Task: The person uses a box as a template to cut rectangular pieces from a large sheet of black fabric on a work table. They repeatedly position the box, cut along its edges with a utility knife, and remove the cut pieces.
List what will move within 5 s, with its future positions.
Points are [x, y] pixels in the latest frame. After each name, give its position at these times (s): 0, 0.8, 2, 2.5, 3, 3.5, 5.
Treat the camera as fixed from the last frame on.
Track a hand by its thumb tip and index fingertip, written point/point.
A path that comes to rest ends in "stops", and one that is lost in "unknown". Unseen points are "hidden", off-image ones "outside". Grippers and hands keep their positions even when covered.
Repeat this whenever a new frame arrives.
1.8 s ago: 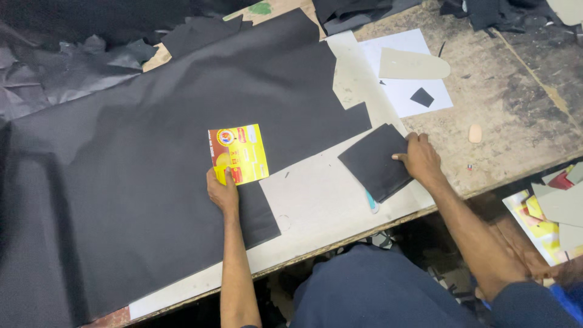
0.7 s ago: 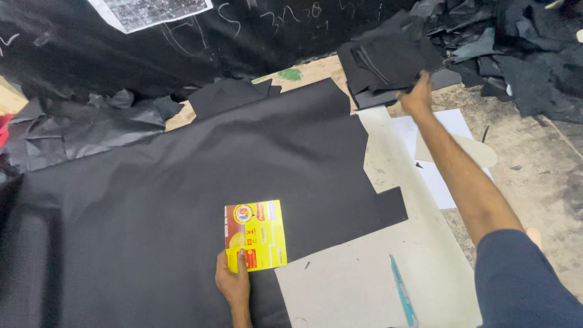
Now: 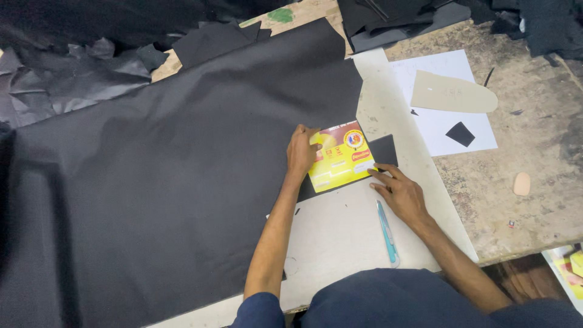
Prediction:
teal utility knife: [387, 232] [387, 232] [387, 232] [387, 232] [387, 232] [388, 231] [331, 123]
left hand: [319, 147]/[317, 129] [314, 141]/[310, 129] [326, 192]/[313, 171] [327, 194]/[318, 177] [327, 194]/[321, 180] [339, 163]/[347, 142] [352, 168]/[354, 149]
right hand: [373, 187]/[371, 173] [377, 178]/[375, 167] [376, 188]/[377, 165] [381, 186]/[378, 168] [382, 187]/[379, 171] [374, 213]/[379, 192] [315, 134]/[308, 131]

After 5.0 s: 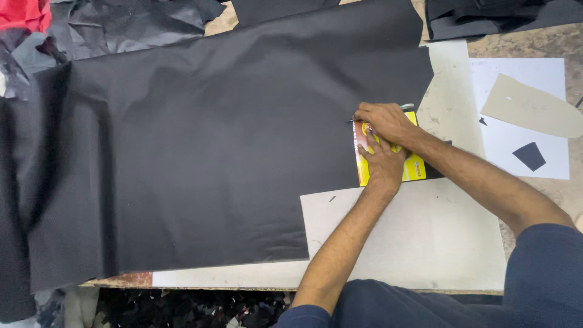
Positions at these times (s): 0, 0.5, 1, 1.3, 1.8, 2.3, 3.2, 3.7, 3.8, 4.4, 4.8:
rectangular yellow cardboard template: [390, 149] [385, 146] [389, 144] [389, 147] [395, 146] [401, 152] [404, 150] [399, 146] [398, 145] [397, 144] [322, 150]
teal utility knife: [383, 112] [454, 105] [424, 118] [432, 134] [446, 162] [383, 180] [376, 183] [397, 211] [393, 211] [433, 171] [432, 163]
black fabric scrap with thin tail: hidden hidden hidden hidden [440, 161] [482, 265] stops
left hand: [396, 165]/[402, 145] [383, 160]/[405, 136] [386, 146]/[405, 118] [390, 147]/[407, 118] [394, 145]/[413, 115] [413, 124]/[403, 115] [407, 126]/[402, 119] [390, 159]/[396, 106] [392, 153]/[393, 104] [390, 129]/[386, 104] [312, 124]/[314, 112]
right hand: [366, 122]/[358, 117] [430, 111]/[417, 107] [425, 117]/[424, 111] [421, 128]/[423, 119] [453, 173]/[447, 168] [388, 184]/[387, 170] [369, 182]/[371, 176] [392, 217]/[393, 205] [393, 217]/[394, 204] [411, 170]/[435, 161] [414, 162]/[436, 163]

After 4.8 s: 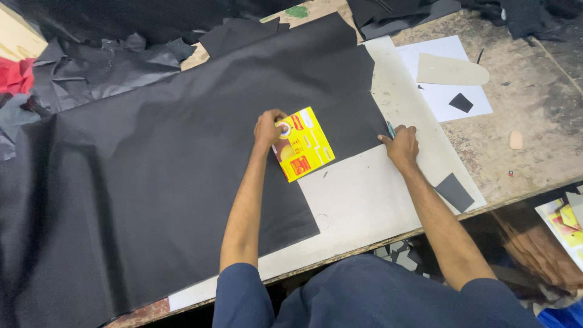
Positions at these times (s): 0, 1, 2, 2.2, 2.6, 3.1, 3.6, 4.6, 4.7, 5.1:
rectangular yellow cardboard template: [302, 144] [317, 147] [319, 147] [322, 145] [323, 145] [326, 148] stops
teal utility knife: [392, 131] [435, 141] [341, 190] [296, 162] [290, 142] [293, 144] [313, 194] [303, 118] [304, 118] [335, 111]
black fabric rectangle: [355, 126] [402, 127] stops
left hand: [288, 124]/[288, 113] [319, 176]/[310, 134] [322, 163]/[317, 131] [326, 146]/[319, 125] [331, 150]/[322, 129] [334, 147]/[327, 128] [327, 162]/[317, 128] [325, 154]/[316, 136] stops
right hand: [378, 135]/[395, 132] [427, 142]/[446, 132] [350, 196]/[343, 181] [299, 172]/[301, 162] [289, 145]/[287, 135] [294, 148]/[290, 137] [314, 202]/[312, 193] [299, 126]/[290, 124] [299, 129]/[290, 126] [337, 120]/[323, 116]

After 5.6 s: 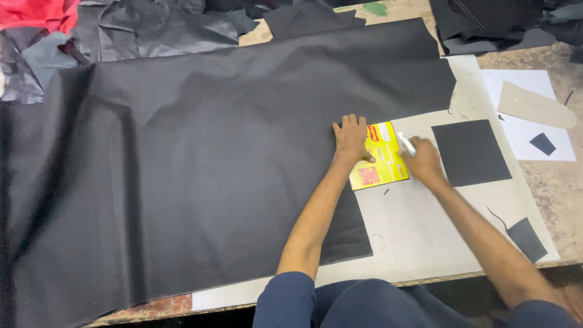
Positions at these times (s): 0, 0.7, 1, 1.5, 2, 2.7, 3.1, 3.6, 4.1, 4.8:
rectangular yellow cardboard template: [375, 156] [313, 115] [314, 116] [317, 116] [323, 120] [319, 117] [306, 117] [463, 250] outside outside
teal utility knife: [406, 145] [393, 148] [469, 138] [504, 151] [380, 35] [332, 114] [505, 281] outside outside outside
black fabric rectangle: hidden [364, 159] [431, 151] [469, 156] hidden hidden hidden hidden hidden hidden
left hand: [373, 162]/[360, 122] [297, 114]/[289, 110] [298, 122]/[290, 113] [300, 123]/[290, 115] [304, 125]/[293, 117] [302, 124]/[293, 115] [293, 128]/[284, 119] [448, 240]/[444, 223] [502, 238]/[489, 207] [339, 282]/[332, 274]
right hand: [404, 148]/[410, 139] [381, 156]/[393, 153] [447, 148]/[461, 140] [478, 159]/[495, 163] [362, 23]/[368, 23] [320, 117]/[319, 117] [479, 270]/[473, 266] [522, 319]/[520, 308] outside outside

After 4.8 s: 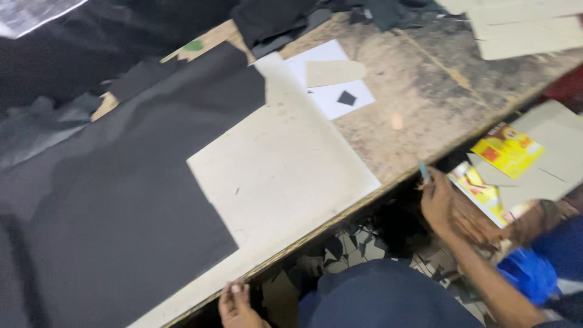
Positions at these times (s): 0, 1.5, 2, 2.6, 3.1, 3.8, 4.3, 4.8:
teal utility knife: [425, 174] hidden [366, 125] stops
large black fabric sheet: [123, 191] [36, 215] [106, 262] [124, 245] [123, 249] [115, 243] [111, 234] [116, 221]
left hand: [237, 288]/[233, 283] [27, 310]/outside outside [259, 235]/[247, 216] [270, 154]/[255, 133] [246, 123]/[242, 124] [247, 131]/[243, 114] [278, 215]/[270, 186]
right hand: [428, 183]/[426, 170] [222, 21]/[224, 17] [311, 157]/[317, 152] [312, 185]/[327, 163] [329, 195]/[325, 186] [332, 201]/[327, 190] [336, 210]/[325, 197] [340, 198]/[331, 190]

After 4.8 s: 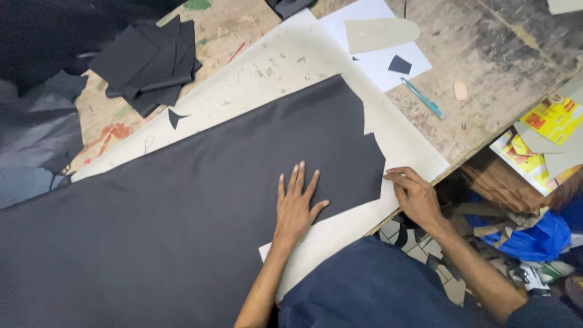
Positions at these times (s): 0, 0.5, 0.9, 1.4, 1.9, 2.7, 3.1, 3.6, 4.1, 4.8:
large black fabric sheet: [164, 237] [158, 252] stops
rounded yellow and beige cardboard template: [382, 35] [382, 35] [382, 35] [379, 31] [342, 29] [342, 196] stops
left hand: [330, 203]/[317, 172] [315, 223]/[298, 201] [317, 221]/[300, 199] [314, 220]/[297, 199] [315, 220]/[298, 198] [323, 232]/[312, 191] [313, 223]/[305, 188] [309, 215]/[309, 187] [309, 218]/[309, 184] [314, 224]/[313, 190]
right hand: [398, 179]/[388, 172] [384, 55]/[395, 20] [389, 51]/[402, 18] [367, 58]/[364, 30] [362, 24]/[349, 16] [386, 164]/[373, 154] [394, 186]/[380, 174] [393, 181]/[379, 175] stops

